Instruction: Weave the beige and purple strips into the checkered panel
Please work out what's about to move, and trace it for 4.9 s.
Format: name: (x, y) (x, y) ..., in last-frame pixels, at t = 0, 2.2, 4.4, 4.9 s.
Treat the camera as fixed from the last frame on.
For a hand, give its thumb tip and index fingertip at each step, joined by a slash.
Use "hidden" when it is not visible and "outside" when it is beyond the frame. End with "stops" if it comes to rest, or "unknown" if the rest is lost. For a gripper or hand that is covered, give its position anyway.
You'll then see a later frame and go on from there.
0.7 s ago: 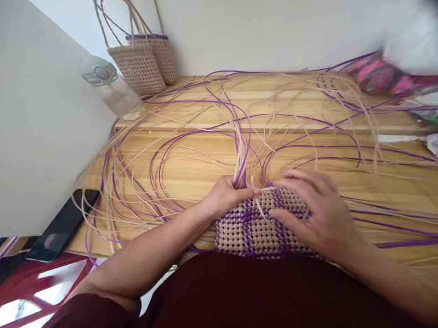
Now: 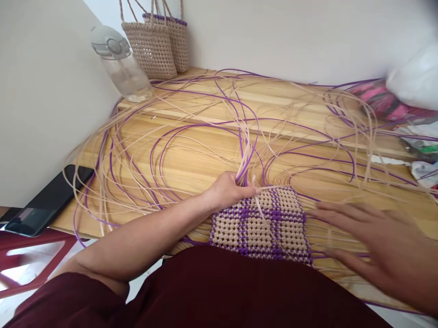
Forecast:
bunch of beige and purple strips: (244, 167) (244, 167) (242, 164) (241, 157)

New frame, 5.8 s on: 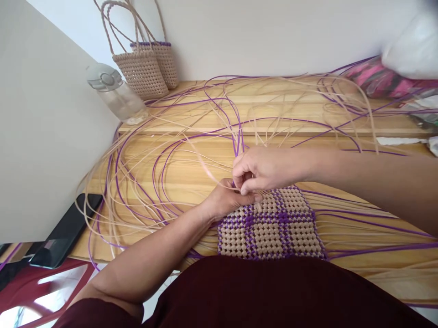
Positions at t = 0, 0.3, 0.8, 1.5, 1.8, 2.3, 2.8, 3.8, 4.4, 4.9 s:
long beige weaving strip: (204, 166) (186, 173) (202, 165) (214, 167) (216, 166) (217, 167) (217, 167) (224, 164) (219, 162) (223, 162)
beige plastic strip: hidden hidden hidden (257, 181) (255, 185) (257, 197) (257, 195) (266, 212) (263, 212) (251, 179)
bunch of beige and purple strips: (239, 146) (239, 147) (237, 171) stops
left hand: (265, 198)/(260, 188) (262, 193)/(259, 184) (258, 193)/(255, 195) (258, 197)/(253, 200) (259, 197)/(253, 200) (261, 203)/(259, 200) (261, 202)/(260, 201) (263, 198)/(254, 200) stops
right hand: (244, 189)/(244, 193) (238, 187)/(241, 194) (246, 177)/(254, 183) (251, 188)/(258, 189) (259, 187)/(260, 185) (259, 211)/(259, 204) (263, 207)/(264, 210) (277, 229)/(281, 238) (270, 227)/(269, 233) (247, 150)/(249, 154)

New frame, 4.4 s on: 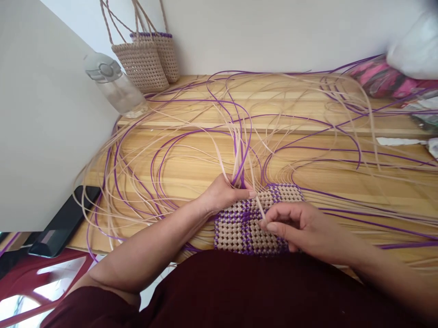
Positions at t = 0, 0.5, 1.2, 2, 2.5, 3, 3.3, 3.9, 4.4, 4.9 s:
beige plastic strip: (261, 208) (251, 175) (251, 175) (254, 174) (268, 180) (311, 136) hidden hidden hidden hidden
purple plastic strip: hidden hidden hidden hidden hidden hidden (246, 178) (255, 179) (254, 203) (252, 211)
left hand: (260, 195)/(254, 195) (261, 196)/(254, 197) (248, 208)/(246, 200) (249, 208)/(246, 197) (250, 205)/(249, 195) (251, 205)/(251, 194) (250, 204)/(246, 194) (251, 205)/(250, 198) (258, 201)/(254, 194) (260, 199)/(247, 195)
right hand: (268, 223)/(266, 228) (247, 146)/(249, 151) (251, 170)/(259, 175) (258, 164)/(260, 166) (272, 163)/(265, 157) (323, 125)/(340, 131) (254, 175)/(245, 171) (263, 184)/(255, 182) (252, 210)/(244, 185) (252, 177)/(243, 179)

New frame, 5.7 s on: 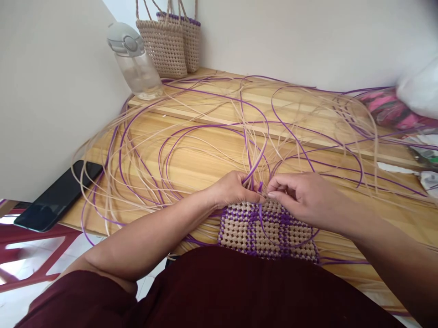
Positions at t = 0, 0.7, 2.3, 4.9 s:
long beige weaving strip: hidden (270, 191) (275, 203) hidden
purple plastic strip: (264, 223) (266, 222) (269, 214) (268, 172)
right hand: (272, 191)/(273, 195) (268, 190)/(275, 197) (285, 211)/(278, 215) unknown

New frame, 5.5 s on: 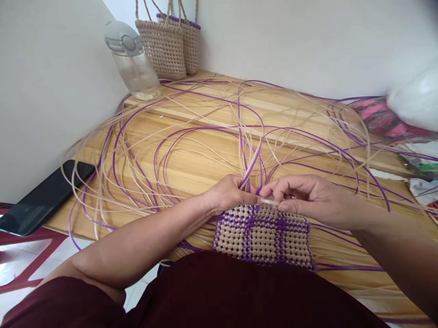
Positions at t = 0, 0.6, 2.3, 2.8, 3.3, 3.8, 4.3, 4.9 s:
beige and purple checkered woven panel: (263, 234) (263, 233) (262, 238) (263, 236) (263, 234) (267, 225) (267, 224) (267, 231)
long beige weaving strip: (270, 201) (265, 193) hidden hidden hidden (218, 155) (211, 169) (210, 171)
purple plastic strip: (261, 179) (263, 179) hidden hidden hidden (261, 194) (260, 197) (260, 198)
bunch of beige and purple strips: (249, 170) (249, 170) (247, 166) (248, 167) (244, 162) (249, 147) (251, 148) (247, 168)
left hand: (268, 203)/(255, 198) (272, 204)/(255, 198) (267, 201)/(254, 197) (266, 201)/(254, 198) (268, 203)/(255, 198) (266, 203)/(261, 191) (263, 196)/(259, 193) (264, 199)/(254, 199)
right hand: (280, 210)/(280, 211) (264, 193)/(268, 192) unknown

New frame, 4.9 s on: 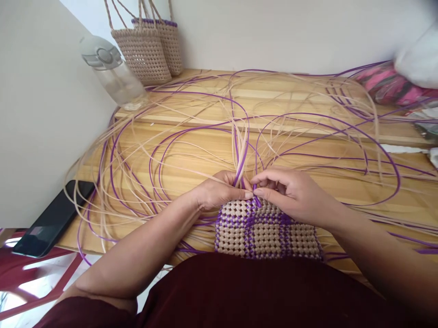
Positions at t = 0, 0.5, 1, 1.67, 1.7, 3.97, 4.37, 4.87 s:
beige and purple checkered woven panel: (267, 228) (264, 228) (264, 228) (263, 229) (263, 228) (267, 233) (271, 237) (267, 236)
purple plastic strip: (257, 194) (257, 205) (266, 207) (261, 211) (260, 210) hidden hidden hidden
left hand: (260, 195)/(252, 196) (260, 196)/(254, 197) (260, 197)/(255, 198) (262, 196)/(252, 196) (261, 195)/(251, 196) (248, 215)/(246, 202) (255, 214)/(239, 199) (251, 212)/(247, 200)
right hand: (259, 190)/(256, 188) (259, 211)/(267, 206) (270, 215)/(277, 220) (265, 223)/(266, 225) (264, 221)/(265, 225) (258, 180)/(255, 186) (258, 192)/(255, 197) (243, 199)/(247, 199)

